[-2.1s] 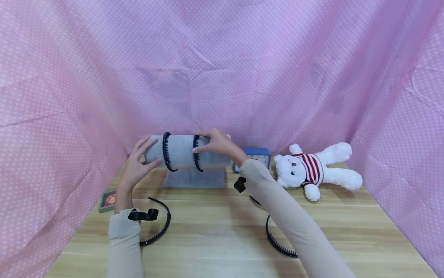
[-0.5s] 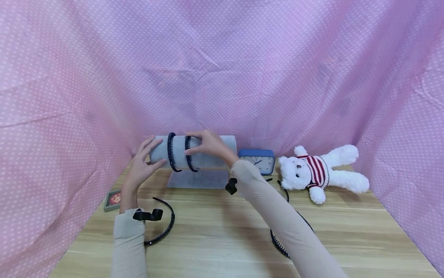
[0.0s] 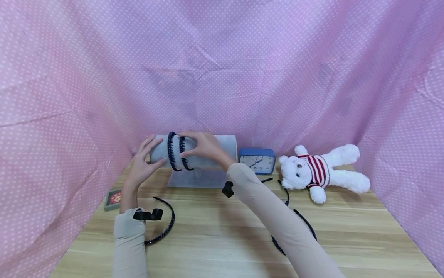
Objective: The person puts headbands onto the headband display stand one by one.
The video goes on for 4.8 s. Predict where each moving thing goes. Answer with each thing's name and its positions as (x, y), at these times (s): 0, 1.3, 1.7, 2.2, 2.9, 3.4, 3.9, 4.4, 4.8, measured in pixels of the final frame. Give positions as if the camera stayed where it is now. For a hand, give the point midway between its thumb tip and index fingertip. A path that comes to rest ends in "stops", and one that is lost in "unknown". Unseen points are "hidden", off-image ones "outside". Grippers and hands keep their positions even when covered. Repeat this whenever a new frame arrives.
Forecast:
black toothed headband: (164, 230) (164, 230) (164, 230) (164, 230) (164, 230) (164, 230) (164, 233) (183, 232) (194, 231)
right hand: (176, 144) (171, 148) (170, 147) (172, 149) (177, 207) (171, 225) (176, 230) (194, 226) (204, 225)

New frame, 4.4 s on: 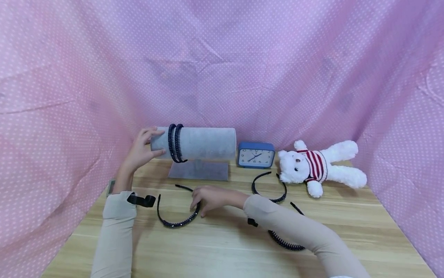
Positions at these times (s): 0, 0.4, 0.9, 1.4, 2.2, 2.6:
black toothed headband: (182, 221) (193, 221) (196, 215) (197, 199) (209, 181) (223, 157)
right hand: (193, 216) (203, 215) (204, 208) (205, 196) (219, 176) (233, 152)

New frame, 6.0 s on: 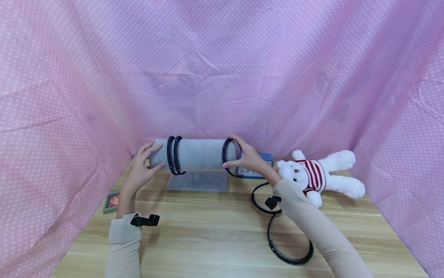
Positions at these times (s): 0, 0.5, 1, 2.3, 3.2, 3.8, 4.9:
black toothed headband: (226, 154) (224, 154) (224, 154) (209, 155) (198, 155) (191, 155) (184, 154)
right hand: (224, 150) (223, 148) (222, 148) (205, 149) (193, 149) (187, 148) (179, 151)

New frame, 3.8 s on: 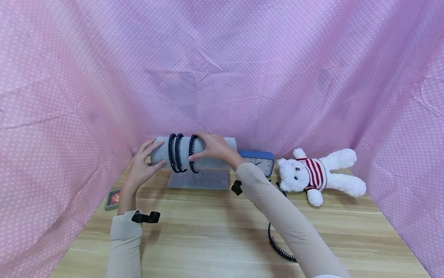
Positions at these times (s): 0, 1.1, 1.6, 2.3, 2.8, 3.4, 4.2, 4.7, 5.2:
black toothed headband: (284, 192) (284, 192) (284, 192) (284, 192) (284, 192) (284, 192) (284, 192) (268, 209) (266, 208)
right hand: (188, 146) (180, 149) (180, 149) (182, 150) (208, 160) (242, 181) (265, 206) (268, 212) (268, 213)

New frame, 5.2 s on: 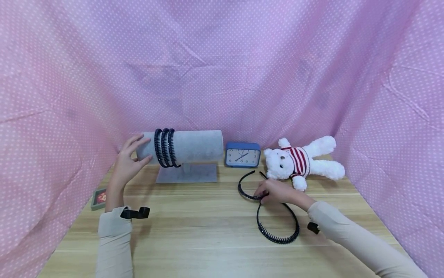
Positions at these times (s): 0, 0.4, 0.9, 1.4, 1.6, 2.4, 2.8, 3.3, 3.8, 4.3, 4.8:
black toothed headband: (253, 196) (248, 191) (247, 181) (247, 174) (246, 172) (236, 153) (223, 148) (216, 143) (213, 142) stops
right hand: (257, 202) (250, 195) (248, 183) (247, 173) (246, 170) (240, 147) (230, 140) (222, 135) (218, 132) (216, 130) (215, 129)

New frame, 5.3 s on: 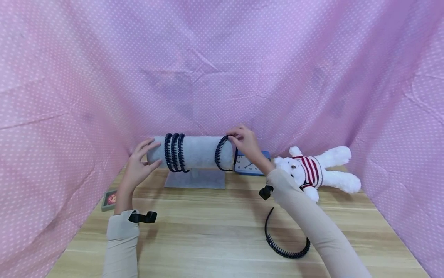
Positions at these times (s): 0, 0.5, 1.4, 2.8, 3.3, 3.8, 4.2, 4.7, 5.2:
right hand: (226, 136) (222, 145) (222, 147) (223, 145) (223, 145) (222, 145) (219, 147) (217, 147) (211, 147)

